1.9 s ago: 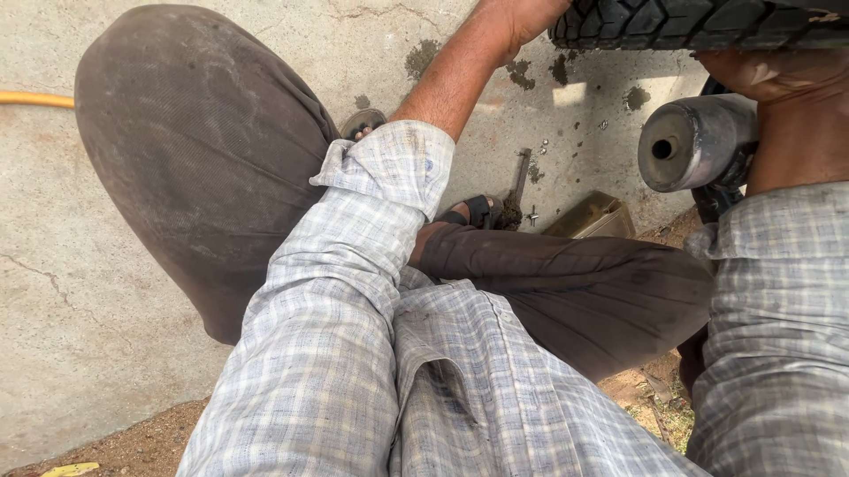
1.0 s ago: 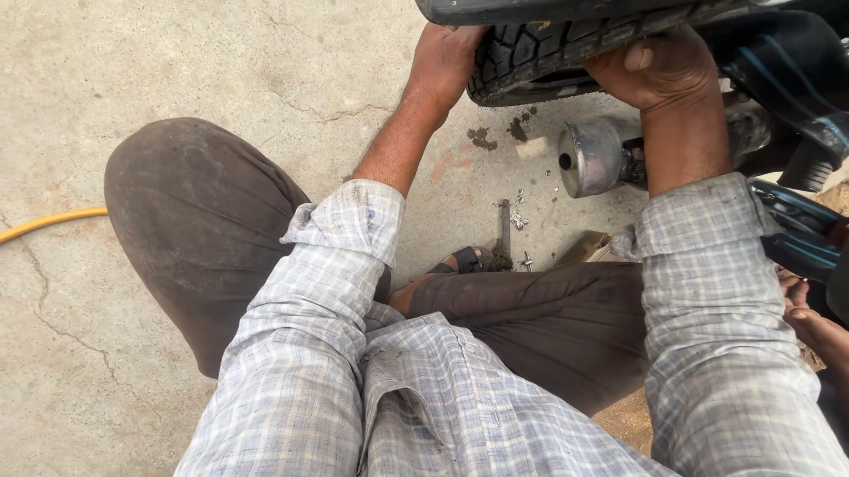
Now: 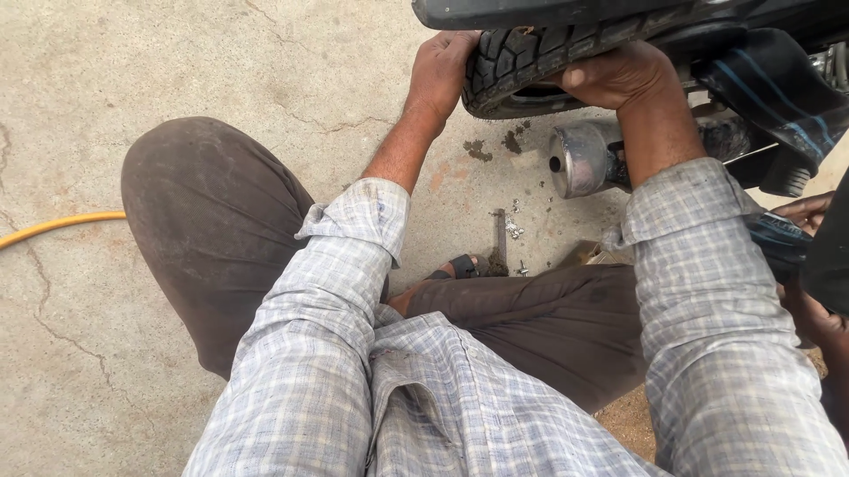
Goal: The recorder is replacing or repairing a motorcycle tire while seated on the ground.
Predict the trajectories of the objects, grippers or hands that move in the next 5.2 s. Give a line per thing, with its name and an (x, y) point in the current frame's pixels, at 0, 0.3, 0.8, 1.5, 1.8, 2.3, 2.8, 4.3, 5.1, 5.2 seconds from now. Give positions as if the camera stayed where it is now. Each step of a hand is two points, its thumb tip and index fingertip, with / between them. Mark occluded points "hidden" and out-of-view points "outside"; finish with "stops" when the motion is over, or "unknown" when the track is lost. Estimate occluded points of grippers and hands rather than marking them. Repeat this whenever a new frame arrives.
left hand: (470, 34)/(480, 46) (465, 38)/(478, 46) (473, 34)/(485, 60) (481, 23)/(489, 63) (488, 28)/(495, 58) (496, 25)/(505, 48) (480, 31)/(487, 67) (462, 22)/(473, 22) (478, 23)/(487, 41) (474, 26)/(485, 54)
right hand: (560, 85)/(544, 46) (604, 69)/(583, 27) (541, 96)/(523, 58) (608, 74)/(586, 9) (562, 85)/(542, 54) (625, 50)/outside (573, 80)/(555, 39) (675, 48)/outside (525, 31)/(502, 32) (534, 26)/(510, 30)

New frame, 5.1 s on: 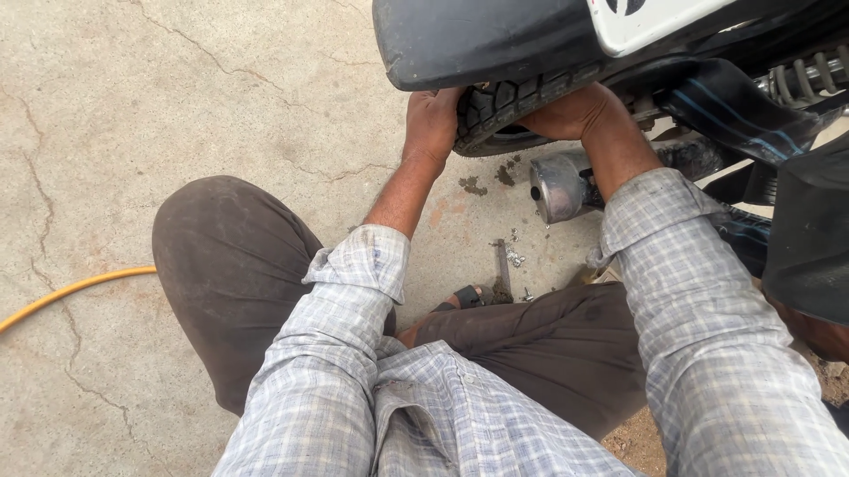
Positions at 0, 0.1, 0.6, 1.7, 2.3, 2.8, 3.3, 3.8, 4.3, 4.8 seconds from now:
black motorcycle rear wheel with treaded tire: (531, 106) (525, 106) (533, 106) (534, 108) (522, 111) (508, 115) stops
left hand: (460, 70)/(471, 83) (457, 73)/(470, 95) (445, 86)/(452, 107) (455, 69)/(471, 97) (453, 75)/(466, 106) (431, 81)/(444, 105) (433, 83)/(445, 115) (427, 85)/(439, 113) (431, 86)/(443, 94) (435, 84)/(443, 87)
right hand: (503, 73)/(483, 76) (510, 69)/(490, 74) (638, 14)/(561, 22) (628, 10)/(556, 12) (494, 96)/(475, 87) (587, 35)/(543, 28) (510, 75)/(474, 80) (584, 46)/(541, 39) (503, 83)/(475, 87) (519, 68)/(490, 74)

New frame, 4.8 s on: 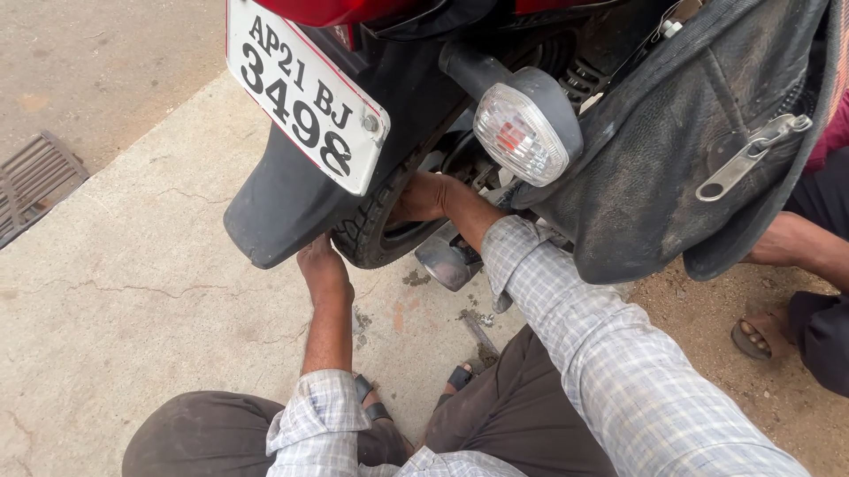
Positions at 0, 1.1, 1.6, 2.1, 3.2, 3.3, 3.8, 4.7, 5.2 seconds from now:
black motorcycle rear wheel with treaded tire: (387, 212) (396, 215) (396, 213) (412, 211) (429, 226) (431, 226) (423, 224) (425, 232) (397, 222)
left hand: (319, 222)/(332, 217) (329, 215)/(336, 207) (326, 209)/(340, 199) (328, 227)/(351, 215) (357, 235)/(370, 230) (361, 233)/(371, 229) (347, 235)/(365, 226) (269, 254)/(299, 244) (312, 240)/(322, 234)
right hand: (377, 176)/(361, 190) (421, 118)/(368, 130) (393, 158)/(370, 165) (421, 210)/(409, 204) (409, 259)/(417, 246) (411, 260)/(419, 246) (398, 260)/(407, 236) (391, 263)/(413, 228) (397, 235)/(416, 193)

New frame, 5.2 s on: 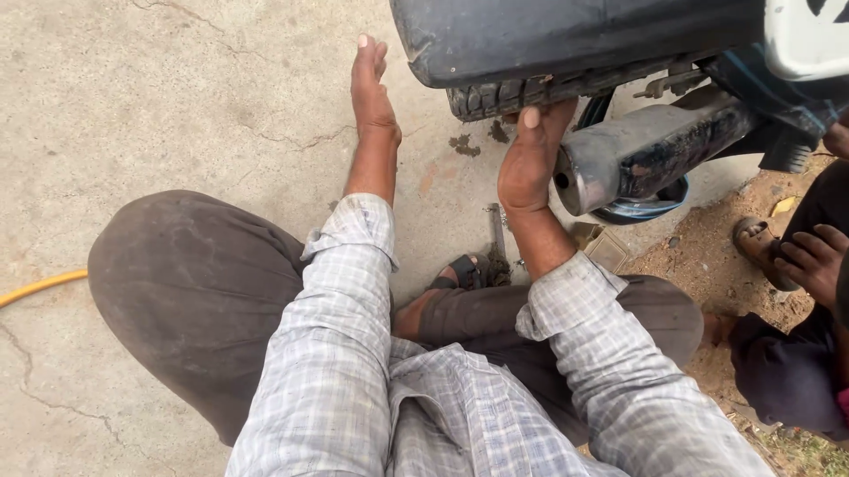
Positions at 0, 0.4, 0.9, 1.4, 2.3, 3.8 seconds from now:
black motorcycle rear wheel with treaded tire: (524, 95) (507, 95) (509, 92) (579, 64) (596, 75) (621, 54)
left hand: (360, 45)/(360, 42) (425, 68)/(425, 58) (433, 59)/(432, 55) (490, 35)/(495, 27) (501, 56)/(505, 63) (519, 36)/(515, 40)
right hand: (528, 116)/(561, 68) (470, 129)/(493, 97) (543, 111)/(516, 83) outside outside outside

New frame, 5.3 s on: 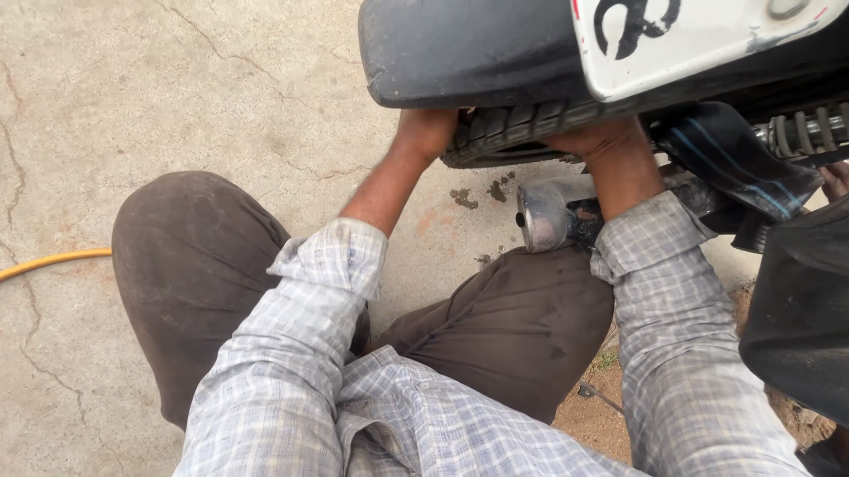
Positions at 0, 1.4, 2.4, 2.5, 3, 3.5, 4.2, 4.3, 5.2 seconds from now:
black motorcycle rear wheel with treaded tire: (550, 130) (552, 127) (582, 102) (579, 98) (560, 110) (570, 104) (560, 107) (565, 103) (574, 105)
left hand: (468, 90)/(476, 89) (466, 88)/(474, 94) (485, 94)/(489, 95) (483, 93)/(486, 96) (452, 70)/(467, 84) (472, 79)/(472, 115) (466, 74)/(472, 82) (466, 68)/(476, 92) (482, 75)/(486, 81)
right hand: (580, 41)/(531, 39) (620, 35)/(569, 33) (545, 74)/(516, 64) (545, 70)/(518, 69) (662, 11)/outside (560, 52)/(521, 45) (704, 8)/outside (717, 13)/outside (548, 56)/(516, 66)

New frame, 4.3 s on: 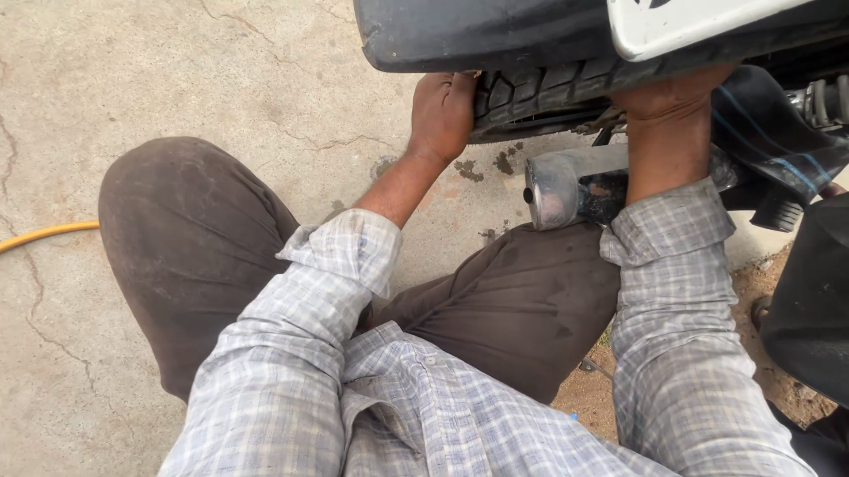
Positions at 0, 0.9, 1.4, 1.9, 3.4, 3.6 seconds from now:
left hand: (468, 61)/(478, 86) (485, 69)/(488, 75) (463, 69)/(473, 76) (485, 67)/(490, 87) (478, 65)/(487, 75) (468, 49)/(480, 57)
right hand: (730, 1)/outside (553, 48)/(520, 59) (649, 12)/outside (560, 24)/(510, 24) (548, 74)/(523, 33) (578, 60)/(540, 30)

